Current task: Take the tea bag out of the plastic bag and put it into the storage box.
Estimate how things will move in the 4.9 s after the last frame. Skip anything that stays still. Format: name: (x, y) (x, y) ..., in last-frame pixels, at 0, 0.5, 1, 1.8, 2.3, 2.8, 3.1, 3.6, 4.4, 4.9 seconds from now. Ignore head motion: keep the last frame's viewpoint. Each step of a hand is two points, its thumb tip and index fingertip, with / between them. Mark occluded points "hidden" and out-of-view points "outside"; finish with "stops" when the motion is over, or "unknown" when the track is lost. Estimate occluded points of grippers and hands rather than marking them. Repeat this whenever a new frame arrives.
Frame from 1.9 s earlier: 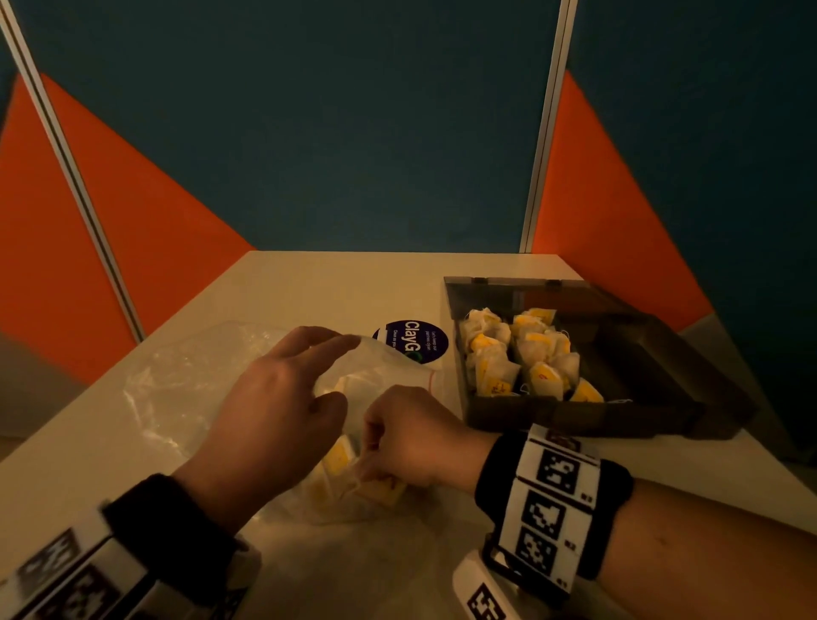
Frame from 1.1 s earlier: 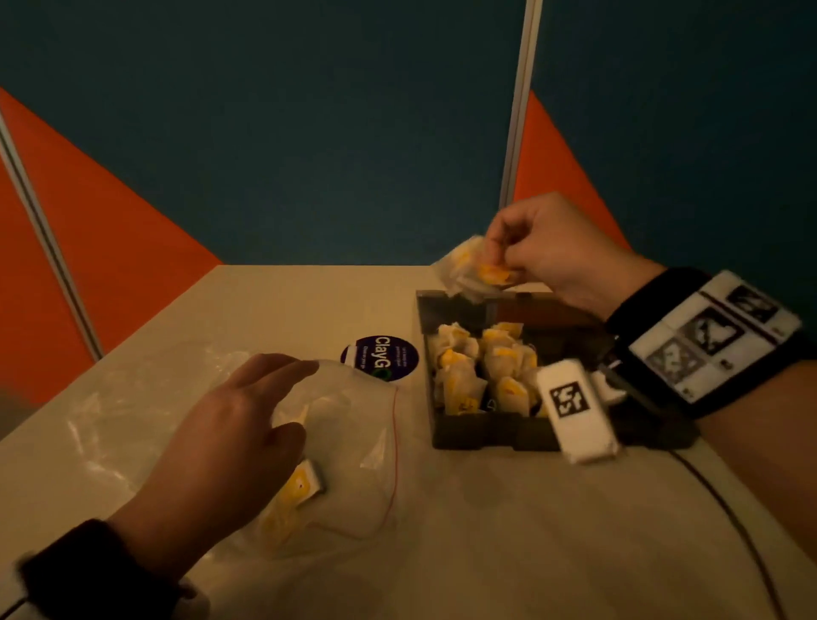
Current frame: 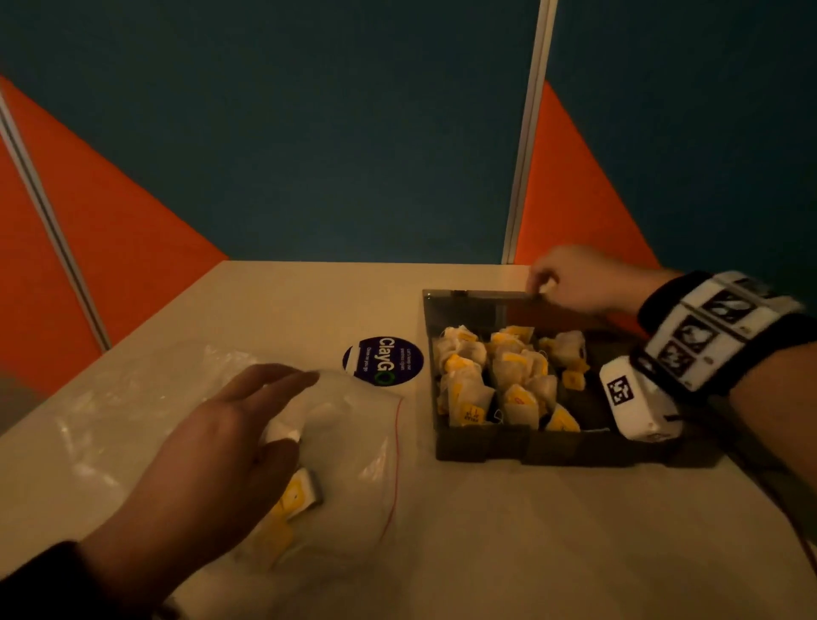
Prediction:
clear zip plastic bag: (217, 428) (149, 429) (151, 437) (165, 441) (162, 439) (168, 434) (163, 433) (152, 432) (212, 417) (211, 413)
tea bag with yellow tag: (296, 493) (296, 493) (296, 493) (320, 515) (334, 491) (346, 470) (334, 480) (329, 407) (604, 409) (578, 371)
left hand: (297, 443)/(334, 369) (257, 415)/(324, 366) (270, 427)/(328, 376) (301, 447)/(348, 368) (313, 431)/(342, 364) (301, 437)/(343, 364) (301, 432)/(340, 361) (287, 413)/(307, 344) (307, 446)/(345, 368) (307, 449)/(345, 370)
right hand: (546, 290)/(526, 301) (258, 484)/(240, 434) (301, 518)/(265, 492) (289, 516)/(306, 489) (285, 498)/(289, 474) (319, 442)/(325, 418) (305, 458)/(312, 449) (315, 400)/(318, 350) (603, 390)/(587, 413) (580, 341)/(557, 355)

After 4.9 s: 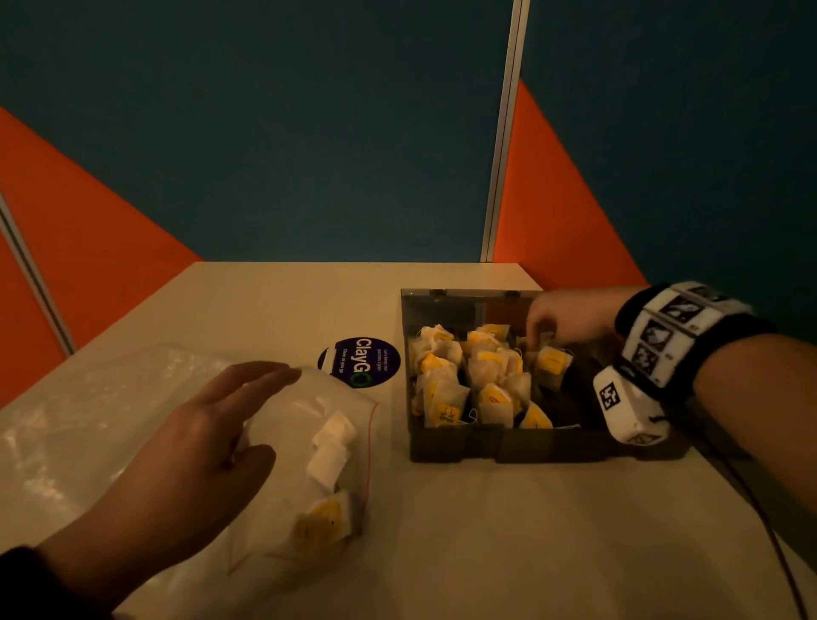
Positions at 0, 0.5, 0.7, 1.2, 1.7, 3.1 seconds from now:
clear zip plastic bag: (166, 422) (121, 453) (94, 457) (96, 458) (115, 450) (149, 437)
tea bag with yellow tag: (323, 523) (323, 523) (322, 544) (311, 463) (312, 485) (521, 301)
right hand: (553, 337)/(531, 351) (311, 514)/(345, 504) (298, 533)/(317, 495) (304, 460)/(283, 445) (295, 487)/(307, 423) (505, 313)/(485, 281)

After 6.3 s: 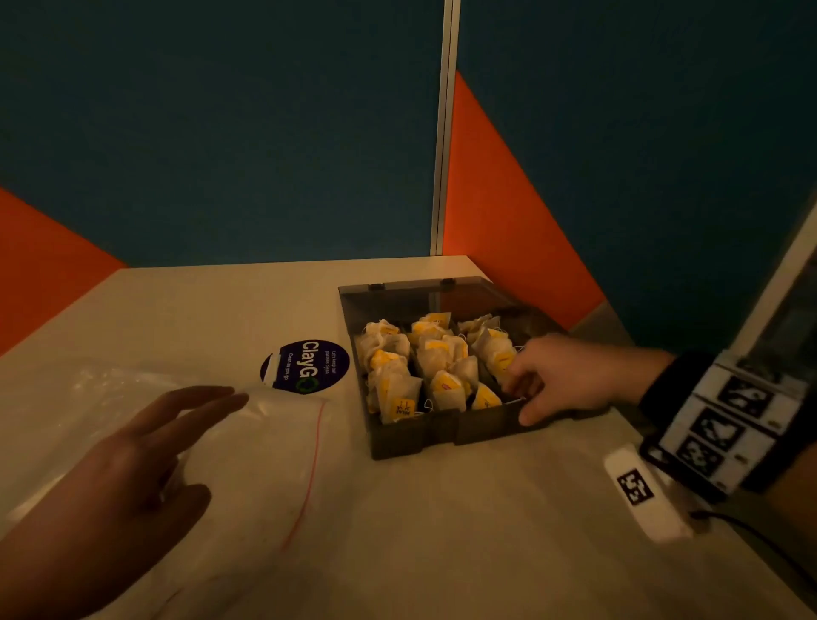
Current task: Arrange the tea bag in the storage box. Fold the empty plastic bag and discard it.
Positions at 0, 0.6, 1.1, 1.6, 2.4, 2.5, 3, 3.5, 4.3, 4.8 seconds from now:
clear zip plastic bag: (192, 473) (78, 469) (153, 442) (277, 83) (541, 207) (582, 171) (618, 149) (499, 217) (418, 413) (494, 235)
dark plastic storage box: (472, 368) (467, 385) (497, 397) stops
left hand: (204, 500)/(243, 406) (197, 482)/(239, 376) (100, 384)/(125, 253) outside/(142, 157) (322, 205)/(329, 238) (251, 158)/(309, 197) (385, 479)/(436, 373) (286, 207)/(295, 162) (337, 322)/(433, 292) (463, 266)/(218, 33)
right hand: (517, 420)/(500, 399) (486, 445)/(487, 427) (291, 437)/(277, 413) (505, 41)/outside (637, 178)/(662, 192) (704, 118)/(716, 133) (711, 96)/(724, 95) (648, 220)/(618, 132) (578, 311)/(533, 189) (554, 210)/(566, 177)

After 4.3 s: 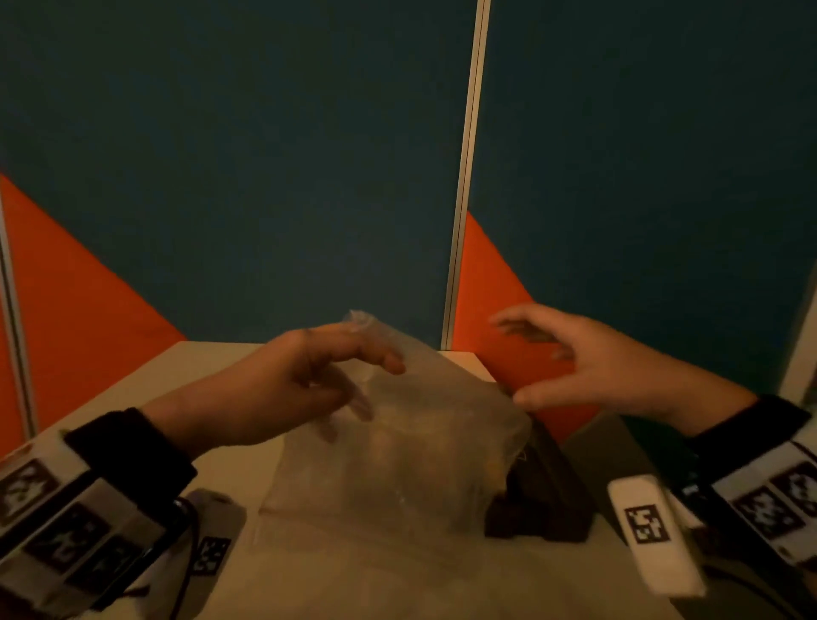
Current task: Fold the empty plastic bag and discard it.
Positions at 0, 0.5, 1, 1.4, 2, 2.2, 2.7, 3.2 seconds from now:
clear zip plastic bag: (396, 447) (444, 348) (444, 374) (455, 379) (458, 392) (459, 392) (458, 406) (437, 352)
left hand: (355, 389)/(408, 375) (417, 363)/(318, 244) (378, 336)/(391, 290) (333, 273)/(384, 282) (403, 391)/(399, 330) (382, 421)/(398, 317) (420, 384)/(396, 263) (421, 360)/(422, 295)
right hand: (503, 396)/(480, 320) (484, 335)/(482, 321) (513, 359)/(508, 315) (529, 359)/(524, 369) (533, 355)/(515, 371) (531, 357)/(521, 370) (446, 396)/(435, 367) (474, 330)/(462, 294)

